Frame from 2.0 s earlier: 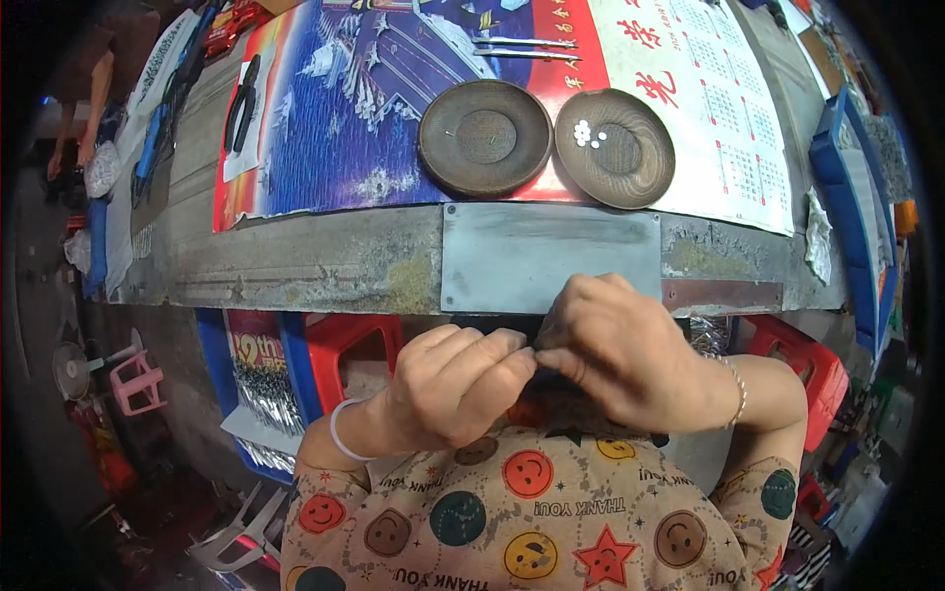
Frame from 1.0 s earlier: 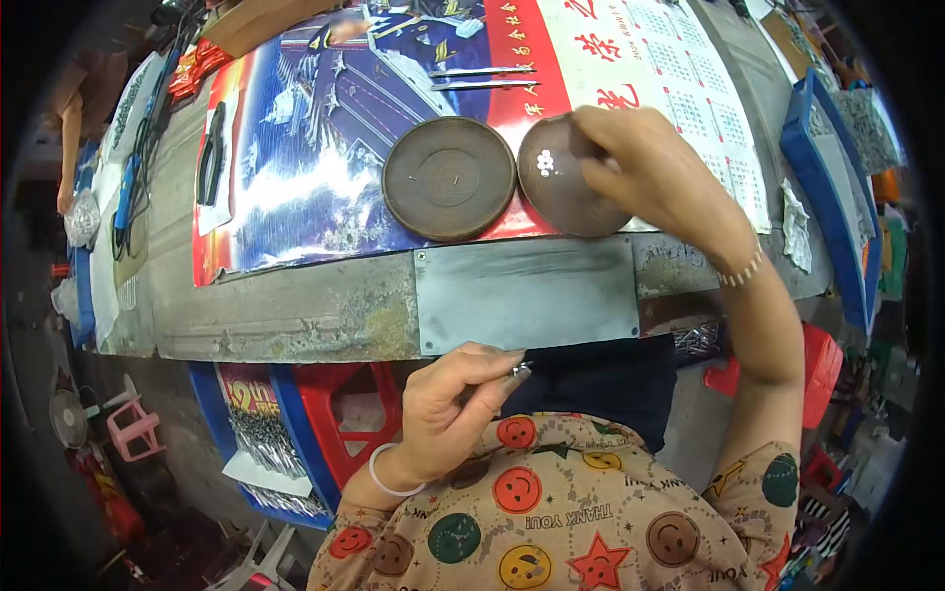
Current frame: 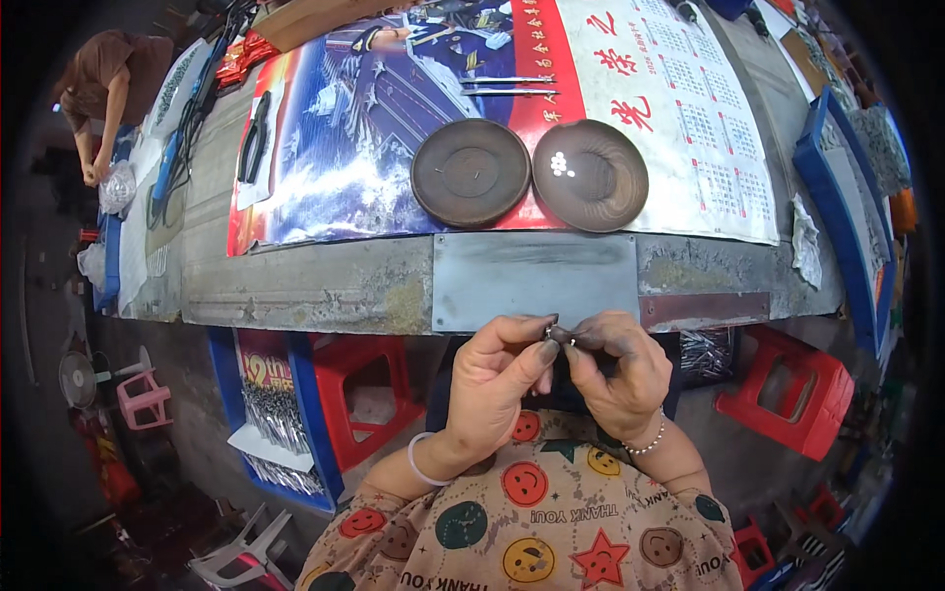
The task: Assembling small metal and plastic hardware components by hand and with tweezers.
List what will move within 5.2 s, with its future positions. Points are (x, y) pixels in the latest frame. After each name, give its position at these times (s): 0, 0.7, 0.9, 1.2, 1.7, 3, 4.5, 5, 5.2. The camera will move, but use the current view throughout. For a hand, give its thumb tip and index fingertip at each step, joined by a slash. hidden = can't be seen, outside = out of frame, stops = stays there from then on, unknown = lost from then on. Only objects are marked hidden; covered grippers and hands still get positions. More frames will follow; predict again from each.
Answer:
slim metal tweezer-like tool: (549, 334) (567, 334) (579, 342) (575, 347) (587, 364) (502, 346) (501, 265) (514, 313) (535, 334)
left hand: (541, 349)/(548, 322) (555, 363)/(567, 330) (564, 370)/(572, 339) (563, 376)/(570, 348) (567, 390)/(579, 371) (487, 351)/(502, 327) (459, 287)/(498, 265) (495, 330)/(514, 289) (515, 357)/(528, 320)
right hand: (571, 344)/(588, 333) (563, 344)/(580, 336) (577, 351)/(592, 342) (569, 352)/(586, 342) (564, 360)/(572, 364) (633, 307)/(652, 292) (597, 301)/(616, 297) (533, 353)/(545, 339) (538, 349)/(550, 336)

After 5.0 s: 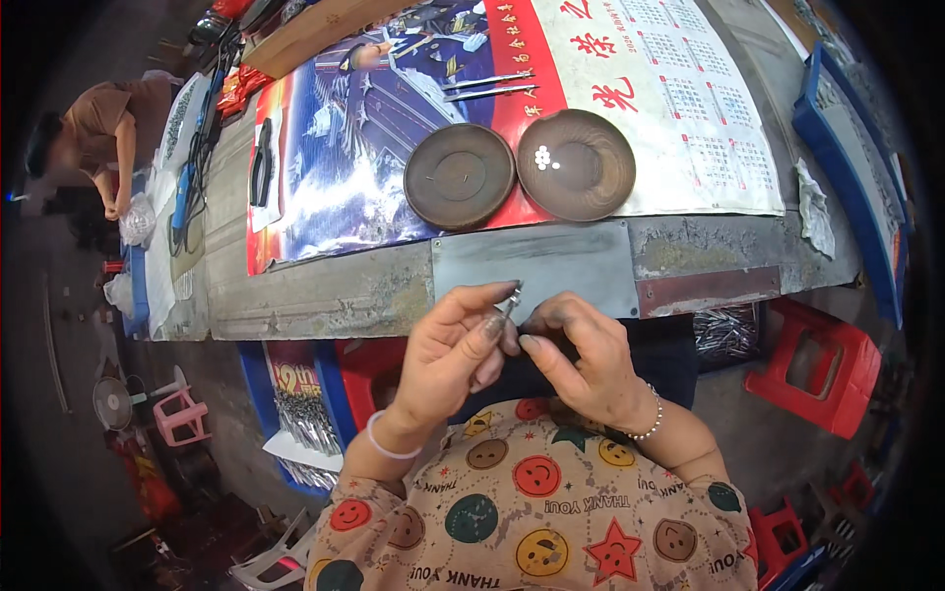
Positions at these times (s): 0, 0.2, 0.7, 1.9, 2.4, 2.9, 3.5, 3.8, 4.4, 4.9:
slim metal tweezer-like tool: (506, 307) (529, 326) (535, 357) (538, 360) (537, 357) (533, 359) (524, 356) (562, 367) (497, 393) (511, 386)
left hand: (488, 324)/(506, 284) (511, 349)/(521, 312) (527, 383)/(519, 356) (530, 382)/(525, 347) (524, 380)/(519, 358) (525, 382)/(517, 366) (511, 380)/(506, 354) (540, 396)/(534, 358) (488, 409)/(485, 381) (501, 407)/(501, 377)
right hand: (528, 345)/(539, 330) (532, 341)/(542, 327) (532, 367)/(543, 358) (540, 361)/(542, 347) (526, 368)/(538, 356) (531, 367)/(541, 354) (534, 350)/(534, 341) (565, 366)/(560, 358) (497, 383)/(507, 381) (521, 356)/(512, 364)

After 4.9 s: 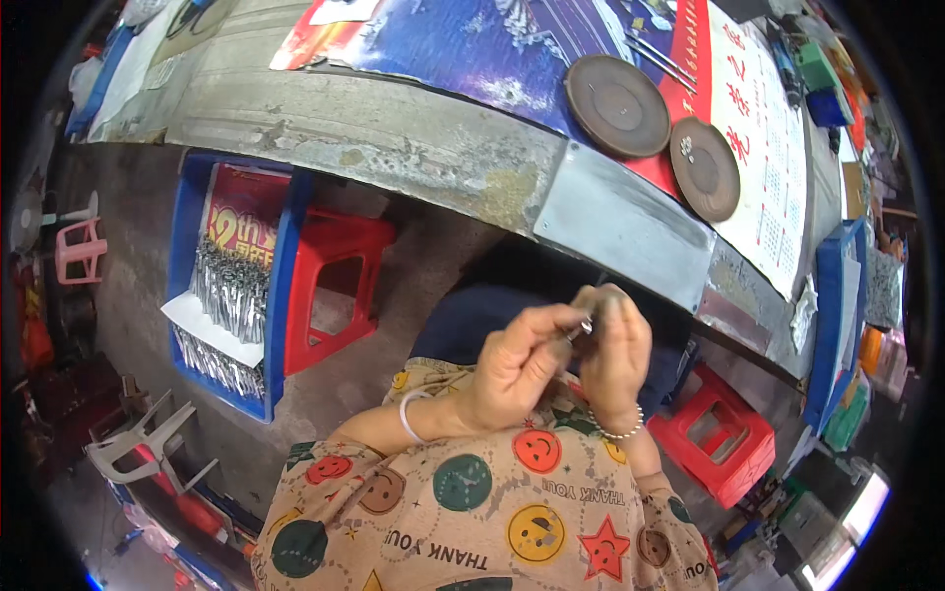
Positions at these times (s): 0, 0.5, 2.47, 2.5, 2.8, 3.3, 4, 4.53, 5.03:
slim metal tweezer-like tool: (577, 329) (554, 298) hidden hidden hidden hidden hidden hidden hidden
slim metal tweezer-like tool: (664, 58) (664, 58) outside outside (537, 137) (525, 279) (589, 287) (642, 336) (645, 357)
left hand: (558, 350)/(573, 316) (534, 319)/(552, 283) outside outside (548, 153)/(556, 114) (518, 285)/(536, 262) (585, 293)/(603, 270) (635, 334)/(650, 316) (624, 353)/(629, 334)
right hand: (603, 302)/(580, 307) (555, 304)/(559, 297) (616, 382)/(607, 372) (623, 376)/(616, 368) (687, 208)/(692, 197) (629, 112)/(630, 112) (692, 192)/(701, 182) (686, 312)/(679, 291) (668, 344)/(658, 318)

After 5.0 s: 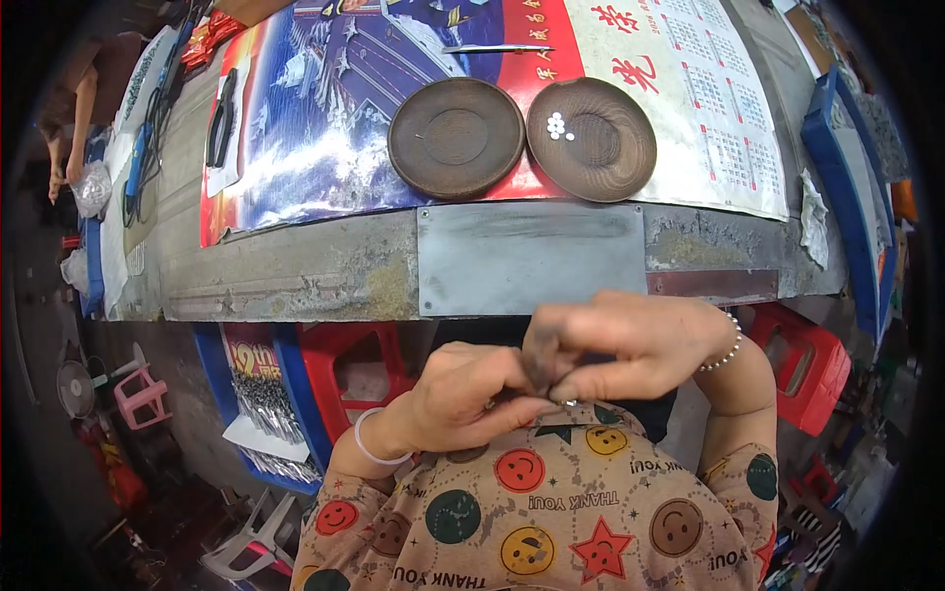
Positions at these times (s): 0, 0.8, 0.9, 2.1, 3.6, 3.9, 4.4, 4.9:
slim metal tweezer-like tool: (561, 400) (517, 328) (515, 327) (574, 310) (601, 342) (572, 349) (545, 342) (521, 231)
left hand: (542, 399)/(531, 385) (505, 343)/(517, 318) (504, 342)/(516, 317) (556, 341)/(569, 304) (580, 369)/(599, 330) (563, 368)/(573, 332) (521, 368)/(538, 344) (481, 240)/(515, 224)
right hand: (561, 394)/(544, 369) (594, 145)/(607, 133) (598, 148)/(611, 135) (569, 324)/(592, 311) (609, 307)/(634, 295) (605, 297)/(665, 254) (594, 345)/(665, 278) (604, 326)/(628, 311)

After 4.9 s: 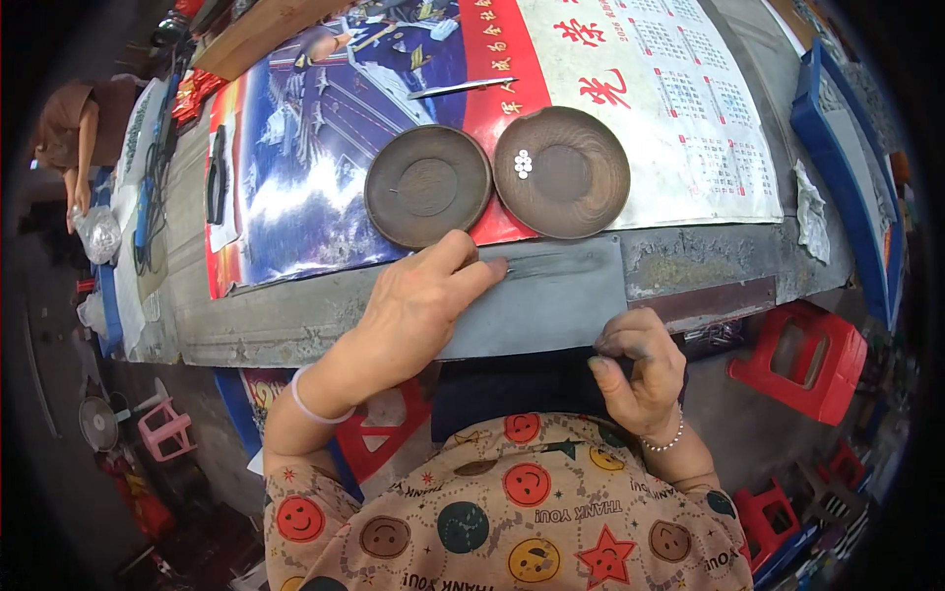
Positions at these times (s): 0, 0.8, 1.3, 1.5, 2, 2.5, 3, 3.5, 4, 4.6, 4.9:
slim metal tweezer-like tool: (502, 270) (494, 272) (480, 352) (487, 367) (486, 398) (499, 400) (494, 390) (498, 391) (498, 383) (503, 390) (495, 383)
left hand: (464, 283)/(495, 265) (447, 300)/(493, 274) (461, 379)/(479, 328) (470, 396)/(477, 354) (483, 428)/(468, 399) (495, 426)/(484, 404) (494, 413)/(484, 396) (491, 416)/(482, 384) (492, 413)/(483, 384) (489, 414)/(482, 393) (482, 408)/(476, 391)
right hand: (588, 358)/(610, 343) (537, 406)/(553, 387) (502, 378)/(510, 363) (490, 382)/(499, 366) (478, 405)/(491, 392) (501, 408)/(509, 399) (492, 394)/(501, 384) (495, 395)/(504, 387) (500, 388)/(508, 378) (492, 405)/(502, 392) (487, 392)/(493, 384)

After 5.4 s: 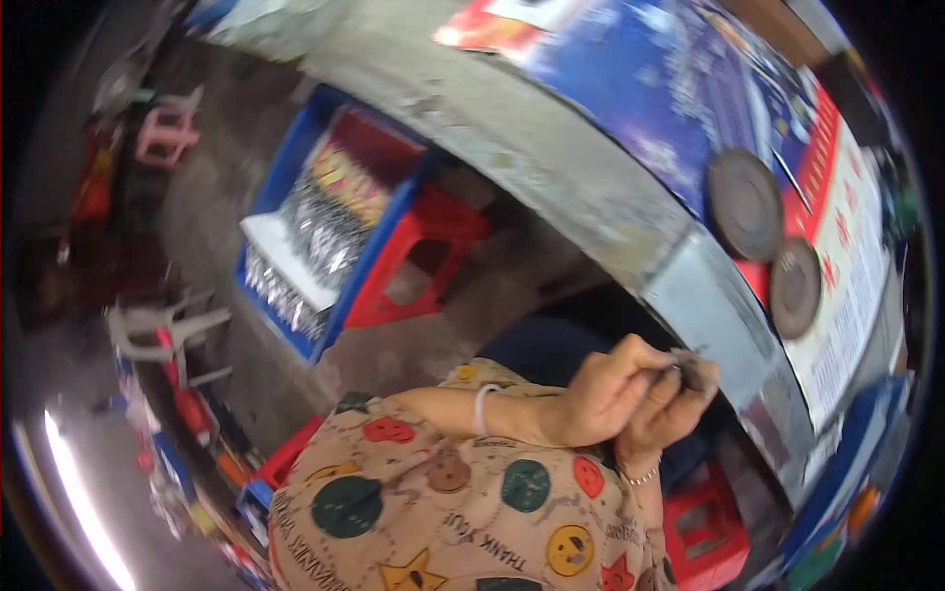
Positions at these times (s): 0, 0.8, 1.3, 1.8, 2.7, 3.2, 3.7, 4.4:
slim metal tweezer-like tool: (791, 180) (791, 180) (784, 185) (756, 65) (709, 349) (710, 386) (701, 385) (718, 348)
tiny metal pin: hidden hidden hidden hidden (749, 321) (718, 371) hidden hidden
left hand: (644, 377)/(668, 356) (314, 231)/(316, 218) (779, 173)/(784, 158) (735, 63)/(734, 67) (683, 339)/(713, 333) (680, 377)/(708, 373) (671, 377)/(697, 371) (683, 336)/(724, 336)
right hand: (671, 370)/(676, 360) (572, 366)/(582, 351) (671, 433)/(686, 421) (747, 208)/(756, 201) (750, 332)/(758, 316) (727, 371)/(717, 374) (713, 379)/(709, 381) (782, 313)/(790, 308)

